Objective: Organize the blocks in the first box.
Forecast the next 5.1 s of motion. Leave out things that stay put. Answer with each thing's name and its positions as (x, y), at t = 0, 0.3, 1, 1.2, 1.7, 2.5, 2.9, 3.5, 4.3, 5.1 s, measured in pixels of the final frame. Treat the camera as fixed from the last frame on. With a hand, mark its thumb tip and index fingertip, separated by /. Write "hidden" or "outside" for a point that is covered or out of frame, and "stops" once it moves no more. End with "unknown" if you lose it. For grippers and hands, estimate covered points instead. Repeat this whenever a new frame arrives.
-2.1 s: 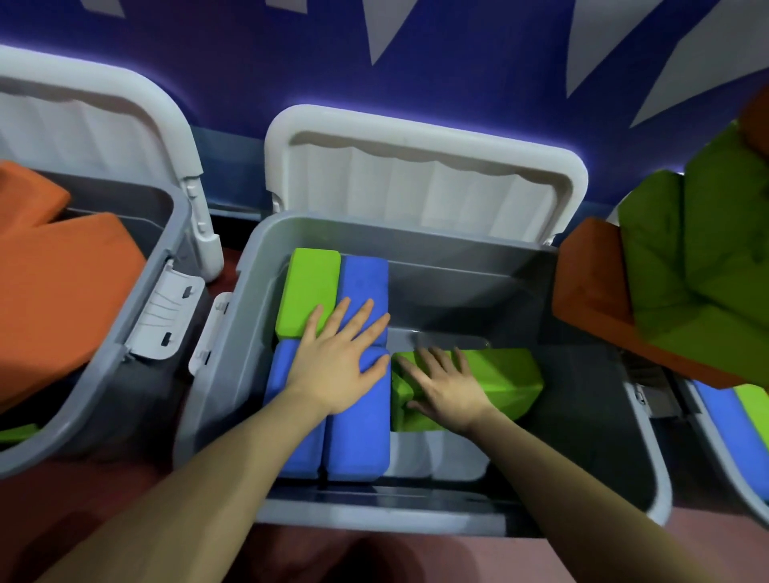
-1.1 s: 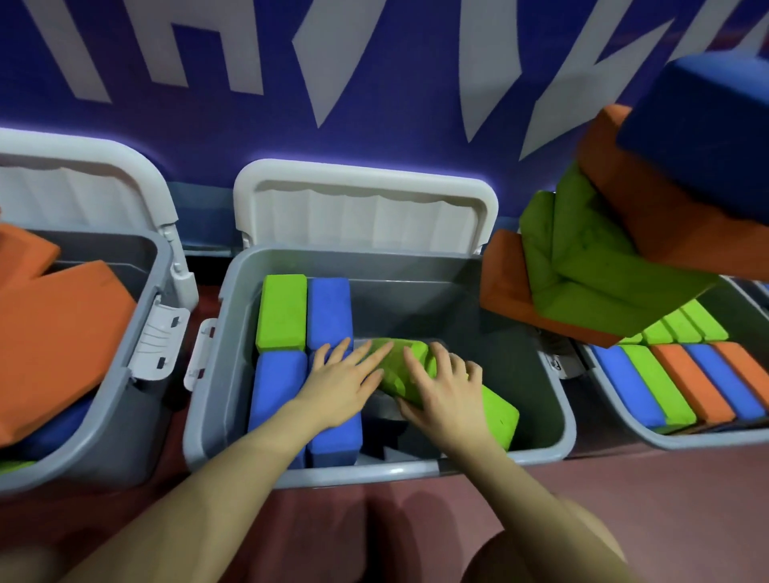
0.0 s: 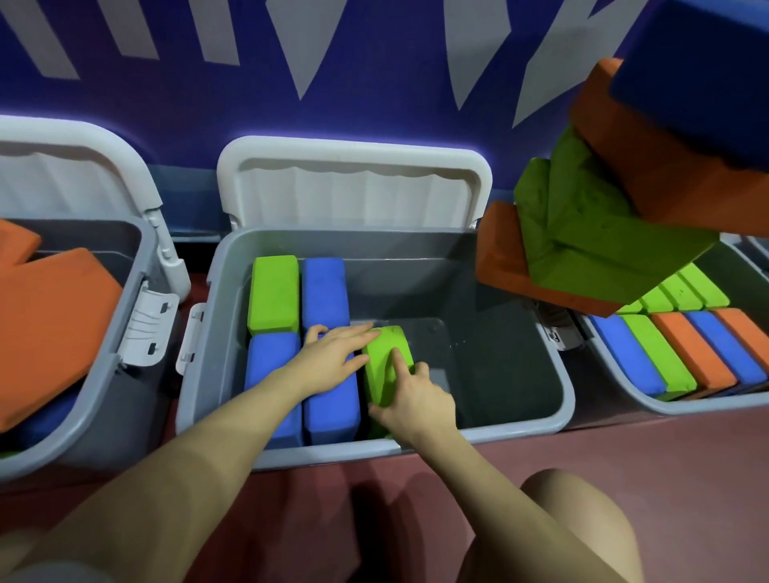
blue foam block: (699, 78) (699, 78) (699, 78) (699, 78) (699, 78) (759, 47) (741, 68) outside (476, 79) (244, 221)
orange foam block: (661, 162) (661, 162) (661, 162) (661, 162) (661, 162) (661, 162) (661, 162) outside (665, 100) (348, 278)
left hand: (369, 352)/(379, 326) (362, 356)/(371, 330) (341, 368)/(349, 337) (343, 369)/(351, 337) (338, 354)/(339, 321) (649, 95)/outside (670, 112)/outside (637, 29)/outside (496, 90)/(466, 50) (248, 207)/(212, 187)
right hand: (369, 401)/(394, 344) (365, 398)/(381, 349) (359, 401)/(379, 345) (364, 401)/(381, 346) (366, 387)/(378, 345) (694, 100)/outside (697, 162)/outside (698, 62)/outside (626, 132)/(726, 8) (298, 195)/(340, 154)

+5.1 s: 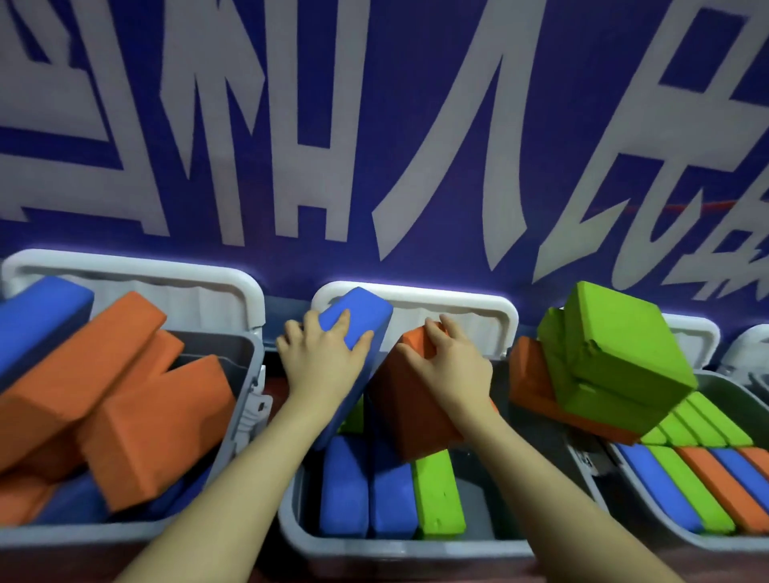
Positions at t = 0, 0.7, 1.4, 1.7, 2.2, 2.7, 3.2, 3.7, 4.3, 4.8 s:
blue foam block: (351, 349) (352, 360) (445, 360) (441, 358) (435, 373) (433, 394) (435, 391) (447, 399) stops
orange foam block: (418, 394) (414, 391) (502, 369) (493, 374) (473, 396) (460, 415) (448, 409) (453, 412) (452, 408) (472, 432)
left hand: (364, 342)/(342, 328) (379, 356)/(379, 307) (458, 353)/(433, 339) (451, 352)/(431, 340) (444, 389)/(435, 357) (440, 429)/(427, 402) (440, 440)/(427, 406) (441, 441)/(429, 411) (441, 442)/(431, 408) (471, 396)/(461, 367)
right hand: (403, 339)/(426, 313) (415, 414)/(416, 335) (488, 377)/(501, 342) (482, 381)/(495, 349) (459, 402)/(471, 371) (449, 424)/(457, 399) (438, 402)/(440, 385) (442, 416)/(448, 395) (439, 404)/(442, 386) (514, 374)/(516, 348)

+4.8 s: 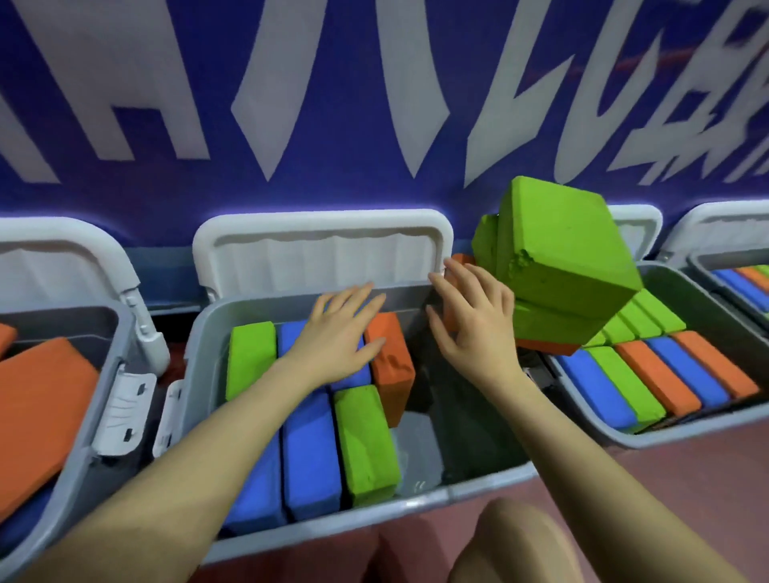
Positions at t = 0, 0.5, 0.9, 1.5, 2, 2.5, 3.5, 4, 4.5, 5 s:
green foam block: (567, 246) (546, 240) (509, 205) (419, 249) (407, 260) (303, 277) (281, 330) (380, 320) (408, 372) (431, 394)
green foam block: (541, 315) (541, 315) (541, 315) (544, 271) (537, 264) (423, 268) (369, 326) (460, 330) (490, 386) (506, 400)
left hand: (384, 340)/(377, 304) (530, 300)/(553, 220) (493, 296)/(524, 187) (438, 278)/(428, 238) (429, 280)/(417, 246) (324, 266)/(298, 249) (307, 297)/(299, 242) (410, 287)/(390, 239) (441, 338)/(419, 292) (456, 351)/(421, 314)
right hand: (433, 306)/(434, 273) (539, 328)/(563, 257) (525, 290)/(553, 212) (499, 321)/(519, 268) (489, 323)/(519, 259) (392, 247)/(411, 201) (366, 333)/(365, 259) (451, 326)/(466, 260) (473, 372)/(486, 311) (488, 398)/(486, 342)

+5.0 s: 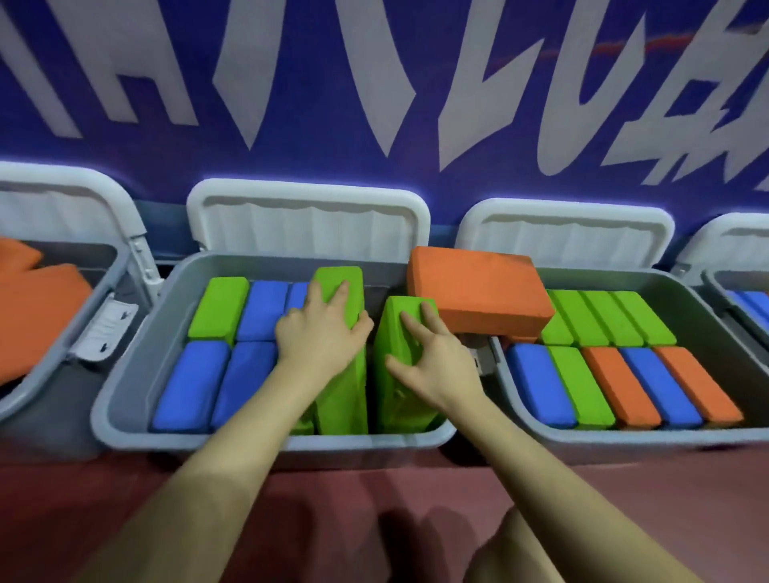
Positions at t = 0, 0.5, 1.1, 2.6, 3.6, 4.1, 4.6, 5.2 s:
green foam block: (340, 349) (358, 359) (338, 372) (339, 389) stops
green foam block: (406, 363) (408, 370) (398, 379) (384, 387) stops
orange foam block: (478, 291) (478, 291) (478, 291) (478, 291) (477, 287) (407, 207) (360, 242) (388, 258)
left hand: (362, 310)/(341, 274) (379, 369)/(353, 321) (358, 396)/(347, 370) (352, 364)/(354, 334) (438, 309)/(437, 268) (381, 247)/(383, 211) (367, 260)/(364, 213) (392, 262)/(386, 216)
right hand: (386, 357)/(402, 309) (388, 371)/(402, 327) (383, 384)/(399, 345) (364, 397)/(371, 357) (451, 340)/(457, 283) (396, 256)/(401, 216) (365, 277)/(386, 245) (391, 277)/(407, 221)

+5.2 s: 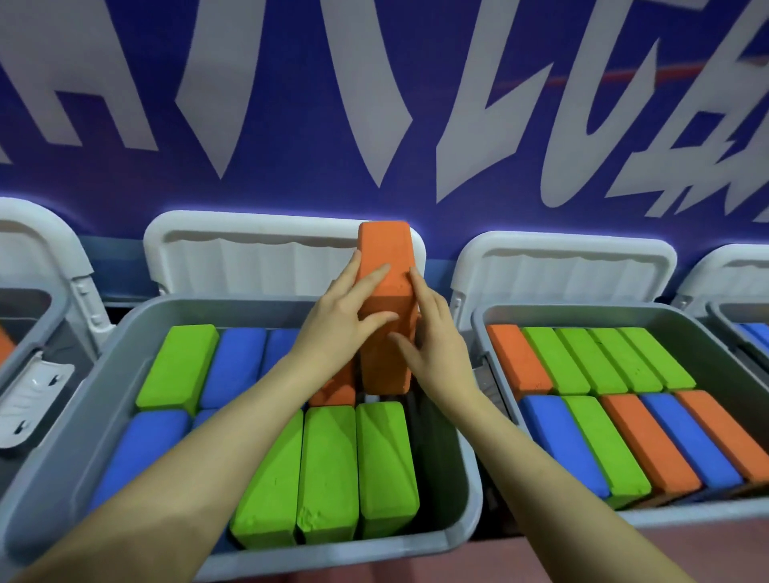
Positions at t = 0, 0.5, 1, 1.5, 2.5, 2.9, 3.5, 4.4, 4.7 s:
orange foam block: (387, 307) (378, 348) (375, 354) (375, 357) (379, 363) stops
left hand: (394, 314)/(385, 259) (367, 384)/(370, 346) (338, 383)/(338, 353) (336, 385)/(333, 351) (287, 396)/(266, 345) (45, 407)/(89, 352) outside outside outside
right hand: (391, 330)/(413, 267) (388, 389)/(395, 368) (365, 342)/(376, 329) (347, 360)/(357, 329) (343, 383)/(337, 350) (183, 401)/(193, 361) outside outside outside

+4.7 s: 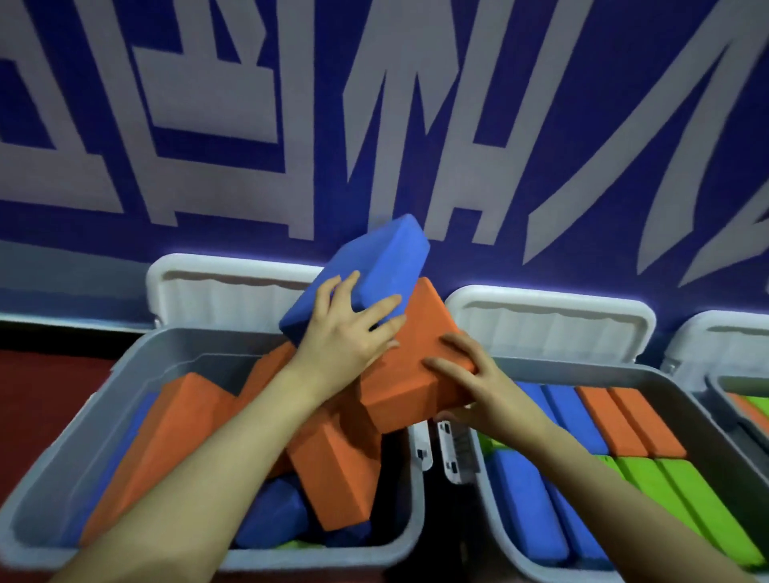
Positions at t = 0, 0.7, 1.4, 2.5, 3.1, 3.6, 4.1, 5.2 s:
blue foam block: (358, 276) (399, 331) (419, 315) (467, 353) (468, 360) stops
orange foam block: (411, 357) (459, 393) (462, 395) (400, 370) stops
orange foam block: (267, 379) (267, 379) (267, 379) (267, 379) (269, 400) (270, 406) (257, 395) (195, 320)
orange foam block: (336, 463) (336, 463) (336, 463) (336, 463) (333, 446) (338, 439) (333, 428) (323, 342)
left hand: (392, 332)/(388, 315) (409, 399)/(417, 331) (429, 391)/(442, 342) (445, 420)/(444, 390) (268, 451)/(273, 426) (289, 466)/(282, 403) (269, 428)/(260, 399) (251, 359)/(240, 307)
right hand: (432, 414)/(425, 353) (425, 444)/(464, 391) (469, 431)/(471, 397) (487, 412)/(485, 385) (307, 465)/(316, 407) (302, 470)/(323, 405) (297, 455)/(315, 395) (290, 394)/(300, 324)

